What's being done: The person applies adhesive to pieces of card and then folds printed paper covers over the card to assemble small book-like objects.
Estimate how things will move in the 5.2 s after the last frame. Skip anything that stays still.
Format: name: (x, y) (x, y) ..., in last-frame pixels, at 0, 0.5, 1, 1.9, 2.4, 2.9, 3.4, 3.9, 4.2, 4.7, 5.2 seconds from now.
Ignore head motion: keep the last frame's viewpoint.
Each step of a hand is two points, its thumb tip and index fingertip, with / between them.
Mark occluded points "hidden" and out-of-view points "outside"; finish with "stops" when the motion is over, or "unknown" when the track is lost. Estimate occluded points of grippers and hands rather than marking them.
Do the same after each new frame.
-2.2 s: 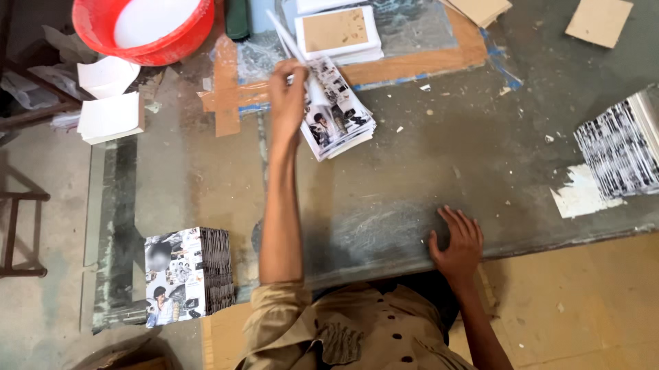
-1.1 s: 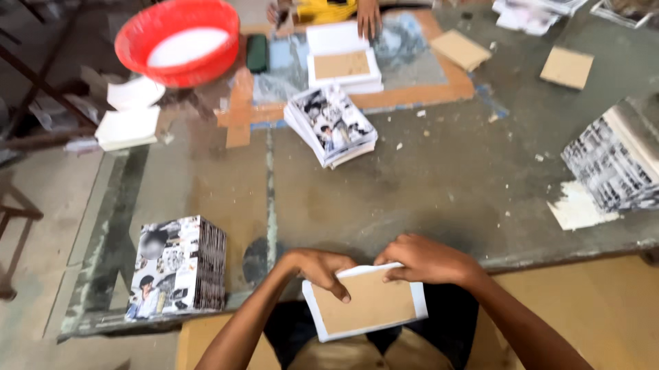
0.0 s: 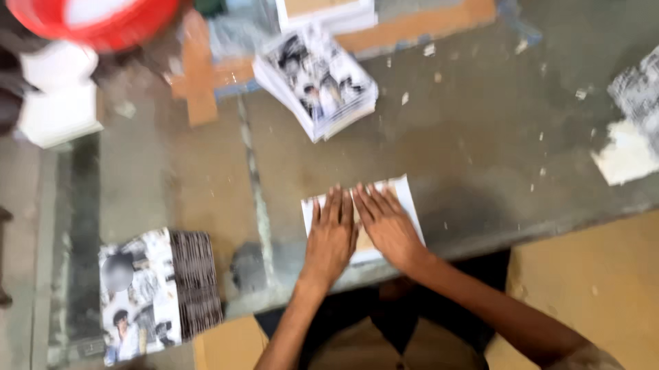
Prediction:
printed paper cover with brown card backing: (361, 220) (355, 209) (357, 211) (345, 210) (375, 234) (371, 207) (367, 204) (368, 207) (368, 200) (367, 206) (363, 210)
left hand: (356, 221)/(345, 189) (354, 210)/(345, 186) (371, 207)/(361, 169) (336, 183)/(314, 198) (339, 218)/(351, 178) (341, 206)/(356, 180) (342, 201)/(352, 173) (347, 201)/(352, 179) (346, 202)/(352, 177) (353, 206)/(352, 178) (352, 219)/(323, 184)
right hand: (365, 217)/(358, 188) (358, 211)/(360, 177) (372, 215)/(398, 168) (344, 223)/(417, 177) (396, 226)/(393, 206) (390, 190)/(390, 169) (382, 190)/(374, 166) (366, 205)/(368, 179) (362, 213)/(375, 171) (372, 219)/(409, 167) (371, 225)/(407, 171)

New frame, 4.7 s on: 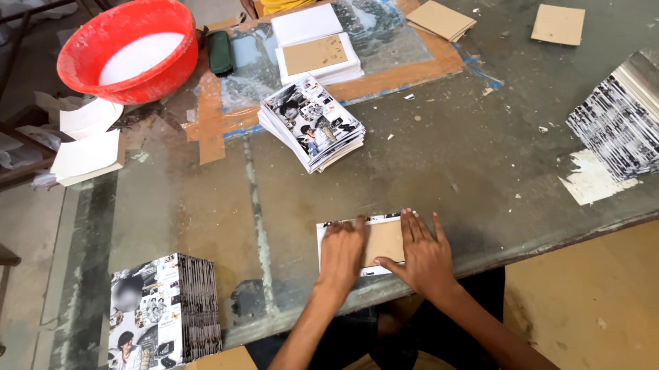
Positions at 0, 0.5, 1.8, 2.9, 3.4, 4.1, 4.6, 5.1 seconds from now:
printed paper cover with brown card backing: (373, 246) (369, 249) (358, 242) (358, 255) (362, 264) (359, 262) (358, 268) (353, 270)
left hand: (360, 246)/(357, 221) (359, 257)/(332, 226) (315, 204)/(330, 215) (325, 218)/(326, 212) (342, 241)/(346, 222) (339, 148)/(334, 147) (359, 176)/(351, 173) (384, 198)/(378, 180)
right hand: (377, 257)/(408, 209) (377, 263)/(406, 212) (384, 194)/(373, 207) (367, 220)/(367, 212) (354, 251)/(345, 212) (352, 267)/(354, 224) (349, 272)/(366, 208) (342, 263)/(368, 193)

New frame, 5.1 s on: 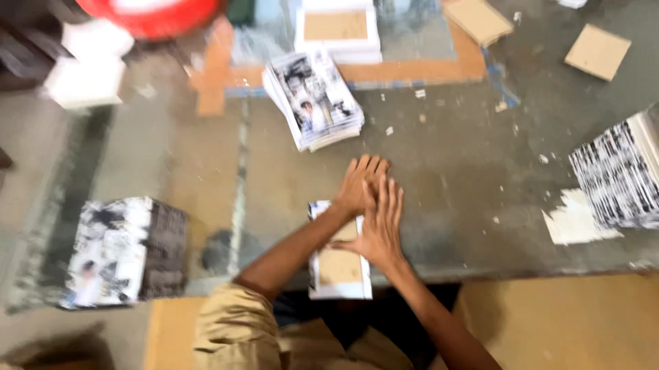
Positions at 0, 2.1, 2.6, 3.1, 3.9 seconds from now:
printed paper cover with brown card backing: (340, 250) (308, 212) (333, 229) (323, 250) (326, 257)
left hand: (388, 184)/(386, 164) (293, 245)/(290, 224) (310, 275)/(302, 234) (300, 259)/(306, 246) (303, 221)/(308, 221)
right hand: (331, 241)/(371, 178) outside (388, 209)/(399, 173) (361, 215)/(348, 222) (351, 214)/(347, 217)

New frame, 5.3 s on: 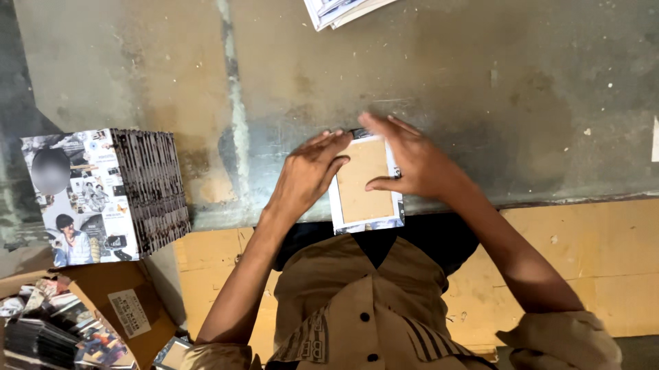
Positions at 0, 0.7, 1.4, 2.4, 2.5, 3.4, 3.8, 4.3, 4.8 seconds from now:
printed paper cover with brown card backing: (366, 181) (362, 174) (356, 189) (291, 135) outside (99, 194) (103, 186) (91, 194) (96, 215)
left hand: (347, 159)/(347, 135) (389, 60)/(370, 12) (429, 103)/(432, 67) (280, 122)/(277, 105) (6, 140)/outside (179, 210)/(52, 198) (175, 216)/(40, 183) (183, 169)/(57, 139) (383, 14)/outside
right hand: (372, 183)/(376, 118) (355, 199)/(367, 136) (350, 205)/(402, 128) (374, 193)/(441, 164) (389, 184)/(455, 160) (395, 160)/(438, 127) (395, 154)/(432, 123) (397, 162)/(425, 133) (393, 162)/(410, 139)

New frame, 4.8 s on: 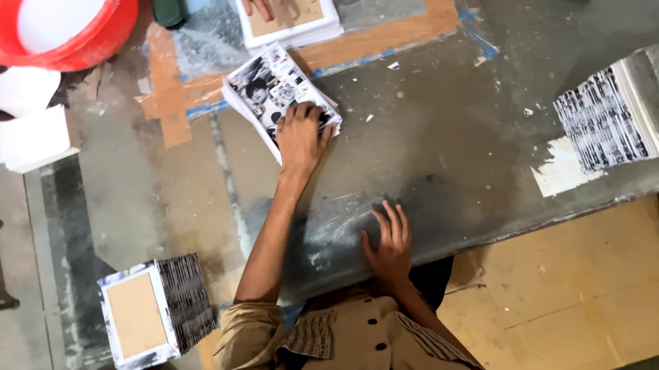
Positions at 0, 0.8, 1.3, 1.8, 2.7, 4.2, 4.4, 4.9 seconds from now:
photo-collage printed cover sheet: (282, 98) (284, 80) (354, 273) (348, 280) (346, 270) (275, 144) stops
photo-collage printed cover sheet: hidden (286, 80) (356, 255) (351, 260) (357, 248) (309, 232) (329, 232) (319, 233)
left hand: (334, 128)/(321, 109) (281, 85)/(281, 89) (347, 222)/(350, 225) (353, 240)/(351, 240) (349, 242)/(349, 241) (363, 294)/(357, 282) (363, 283)/(360, 262) (330, 244)/(318, 218)
right hand: (365, 230)/(376, 210) (373, 222)/(382, 202) (347, 260)/(364, 209) (352, 250)/(364, 223) (375, 235)/(377, 229) (344, 231)/(340, 215) (351, 228)/(347, 215) (336, 231)/(336, 223)

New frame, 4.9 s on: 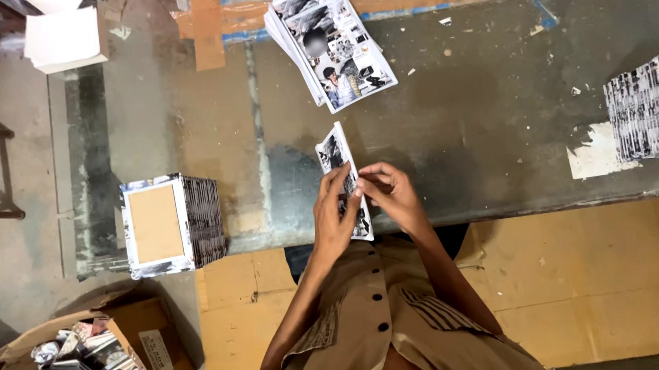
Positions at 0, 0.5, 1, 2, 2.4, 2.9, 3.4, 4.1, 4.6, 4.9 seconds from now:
photo-collage printed cover sheet: (345, 183) (344, 185) (343, 190) (343, 181) (345, 180) (351, 170) (353, 175) (351, 169) (373, 171) (367, 181)
left hand: (356, 192)/(346, 166) (356, 187)/(346, 157) (352, 193)/(342, 151) (364, 193)/(343, 139) (369, 190)/(341, 143) (381, 231)/(370, 205) (374, 241)/(372, 231) (366, 221)/(361, 202) (327, 179)/(331, 174) (314, 166)/(315, 164)
right hand: (361, 182)/(360, 176) (362, 184)/(360, 179) (365, 183)/(359, 184) (359, 158)/(355, 163) (362, 157)/(355, 161) (381, 209)/(378, 196) (384, 217)/(378, 200) (381, 198)/(382, 192) (410, 204)/(405, 201) (407, 208)/(402, 201)

